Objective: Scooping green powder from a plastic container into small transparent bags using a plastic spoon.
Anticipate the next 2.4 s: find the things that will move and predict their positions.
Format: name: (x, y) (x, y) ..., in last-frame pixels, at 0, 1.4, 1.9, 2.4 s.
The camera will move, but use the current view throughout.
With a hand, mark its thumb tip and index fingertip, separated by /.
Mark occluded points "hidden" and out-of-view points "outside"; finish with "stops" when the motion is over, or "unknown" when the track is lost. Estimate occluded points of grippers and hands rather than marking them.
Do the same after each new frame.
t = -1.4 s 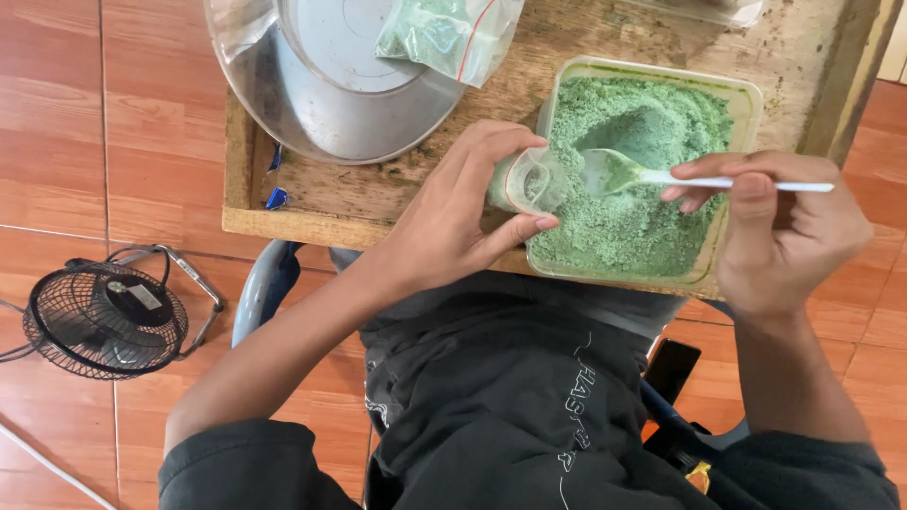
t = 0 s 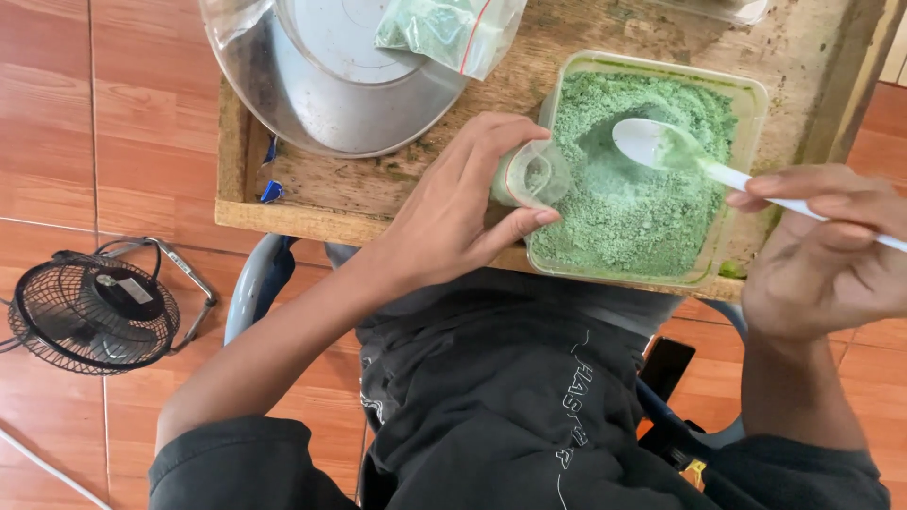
white plastic spoon: (737, 178) (670, 191) (711, 195) (715, 195)
small clear zip bag with green powder: (530, 176) (528, 178) (513, 255) outside
left hand: (552, 215)/(543, 137) (550, 217)/(545, 140) (534, 295)/(522, 197) (374, 24)/outside
right hand: (854, 231)/(820, 205) (722, 226)/(705, 214) (791, 239)/(759, 219) (784, 233)/(755, 212)

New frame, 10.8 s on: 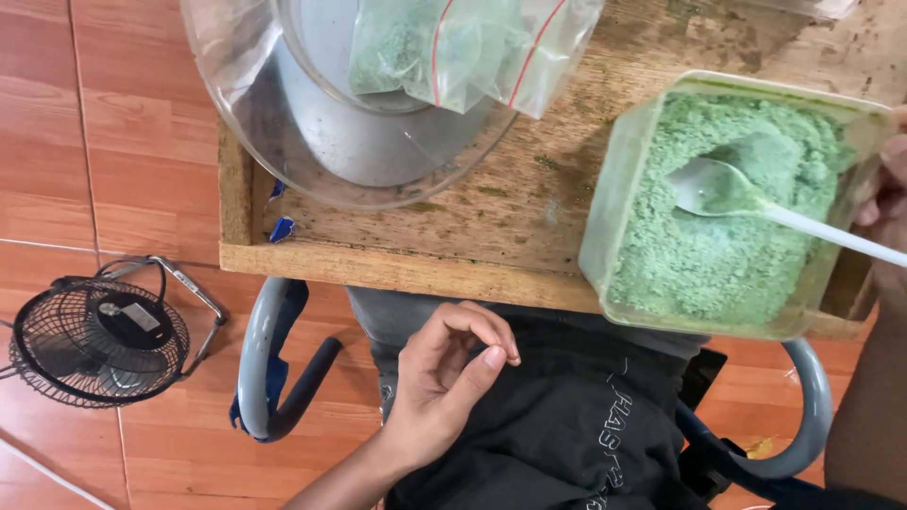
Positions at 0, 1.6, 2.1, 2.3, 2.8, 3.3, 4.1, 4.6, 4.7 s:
small clear zip bag with red seal line: hidden hidden hidden hidden outside outside (666, 489) (621, 429) (639, 375)
left hand: (499, 350)/(495, 347) outside/(715, 432) (801, 337)/(864, 331) (830, 314)/(896, 322) outside outside outside outside/(661, 317) (681, 457)/(693, 280)

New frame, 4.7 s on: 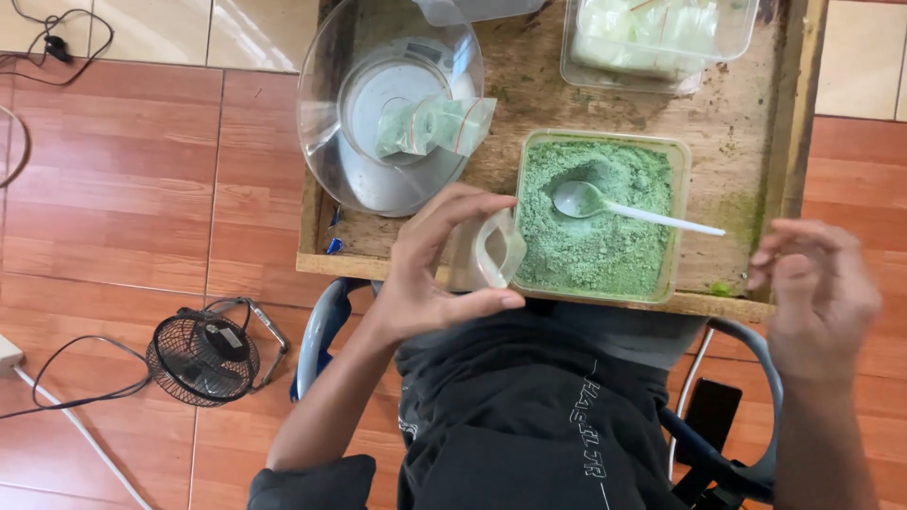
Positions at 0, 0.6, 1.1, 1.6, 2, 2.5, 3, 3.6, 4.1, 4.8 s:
white plastic spoon: (635, 214) (633, 211) (617, 199) (606, 227) (609, 226) (628, 212) (623, 215) (621, 219) stops
small clear zip bag with red seal line: (492, 251) (517, 218) (502, 228) (501, 233) (505, 239) (509, 241) (510, 242) (511, 244) stops
left hand: (523, 299)/(508, 200) (548, 255)/(534, 180) (533, 261)/(517, 189) (529, 257)/(513, 198) (533, 265)/(518, 204) (536, 267)/(521, 206) (538, 268)/(524, 207) (539, 270)/(525, 209) (539, 270)/(527, 209) (541, 276)/(530, 216)
right hand: (790, 250)/(776, 233) (655, 220)/(664, 209) (650, 204)/(637, 199) (638, 261)/(629, 253) (644, 249)/(632, 240) (672, 225)/(665, 222) (666, 226)/(659, 226) (666, 232)/(658, 229) (663, 228)/(654, 225) (656, 250)/(652, 241)

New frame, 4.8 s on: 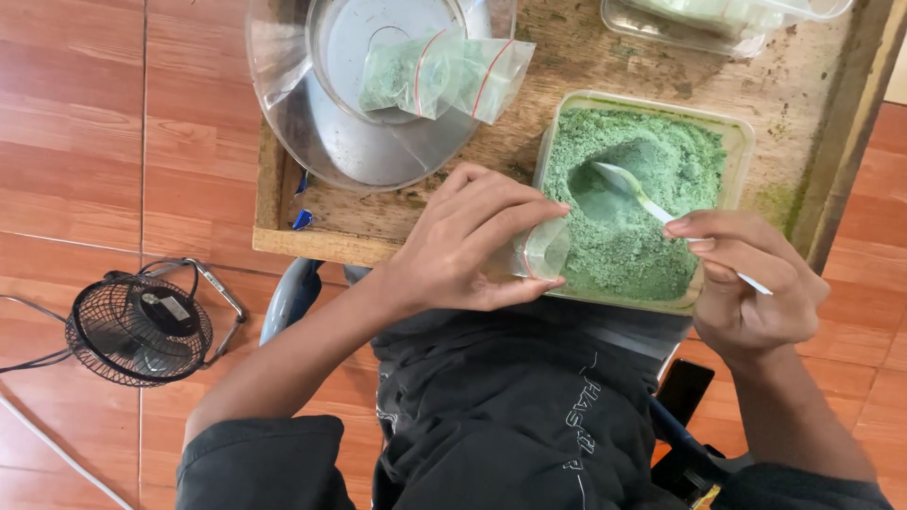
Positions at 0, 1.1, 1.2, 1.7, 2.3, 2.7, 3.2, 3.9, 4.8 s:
white plastic spoon: (672, 222) (719, 194) (728, 196) (675, 268) (686, 261) (780, 210) (731, 326) (735, 314) (740, 323)
small clear zip bag with red seal line: (537, 248) (535, 242) (535, 239) (535, 233) (536, 232) (563, 266) (608, 181) (600, 185) (624, 260)
left hand: (565, 283)/(563, 211) (566, 277)/(558, 202) (565, 271)/(558, 200) (567, 266)/(555, 192) (566, 266)/(559, 191) (610, 321)/(596, 216) (638, 241)/(637, 128) (634, 242)/(635, 138) (645, 260)/(672, 213)
right hand: (716, 268)/(707, 252) (825, 186)/(803, 188) (838, 188)/(812, 192) (766, 304)/(746, 286) (782, 298)/(762, 281) outside/(890, 235) (772, 350)/(764, 380) (788, 344)/(782, 373) (899, 417)/(819, 387)

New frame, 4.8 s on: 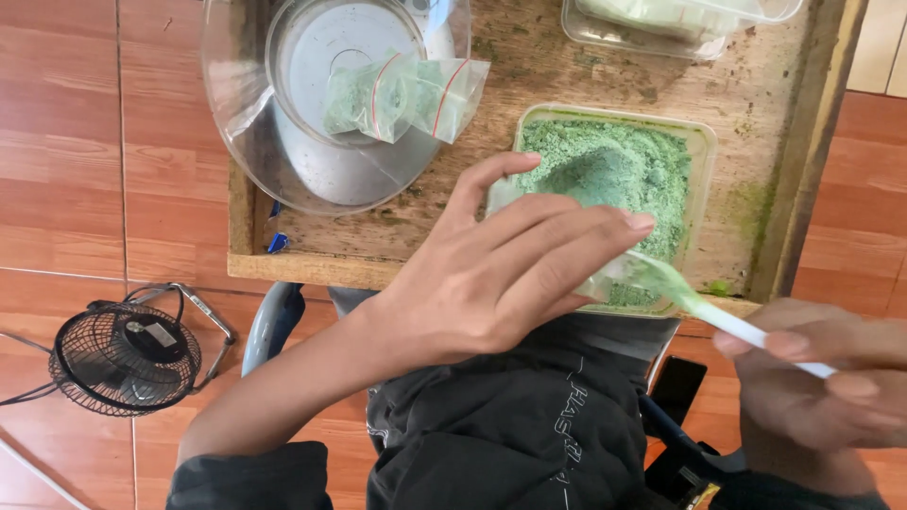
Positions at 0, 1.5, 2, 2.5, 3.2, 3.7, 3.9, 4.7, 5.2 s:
white plastic spoon: (723, 320) (646, 222) (636, 223) (665, 208) (650, 270) (613, 291) (613, 300) (638, 219) (646, 221)
small clear zip bag with red seal line: (595, 269) (487, 248) (478, 228) (484, 239) (498, 241) (504, 250) (503, 254) (464, 233) (471, 238)
left hand: (618, 267)/(634, 223) (526, 305)/(516, 209) (514, 272)/(494, 186) (517, 280)/(504, 198) (529, 279)/(510, 199) (530, 278)/(518, 209) (529, 280)/(516, 211) (487, 277)/(485, 188) (496, 287)/(494, 194)
right hand: (881, 408)/(804, 381) (691, 256)/(667, 239) (689, 249)/(666, 237) (740, 207)/(710, 204) (738, 305)/(707, 291) (672, 333)/(663, 319) (679, 360)/(669, 340) (699, 242)/(684, 223) (705, 231)/(679, 225)

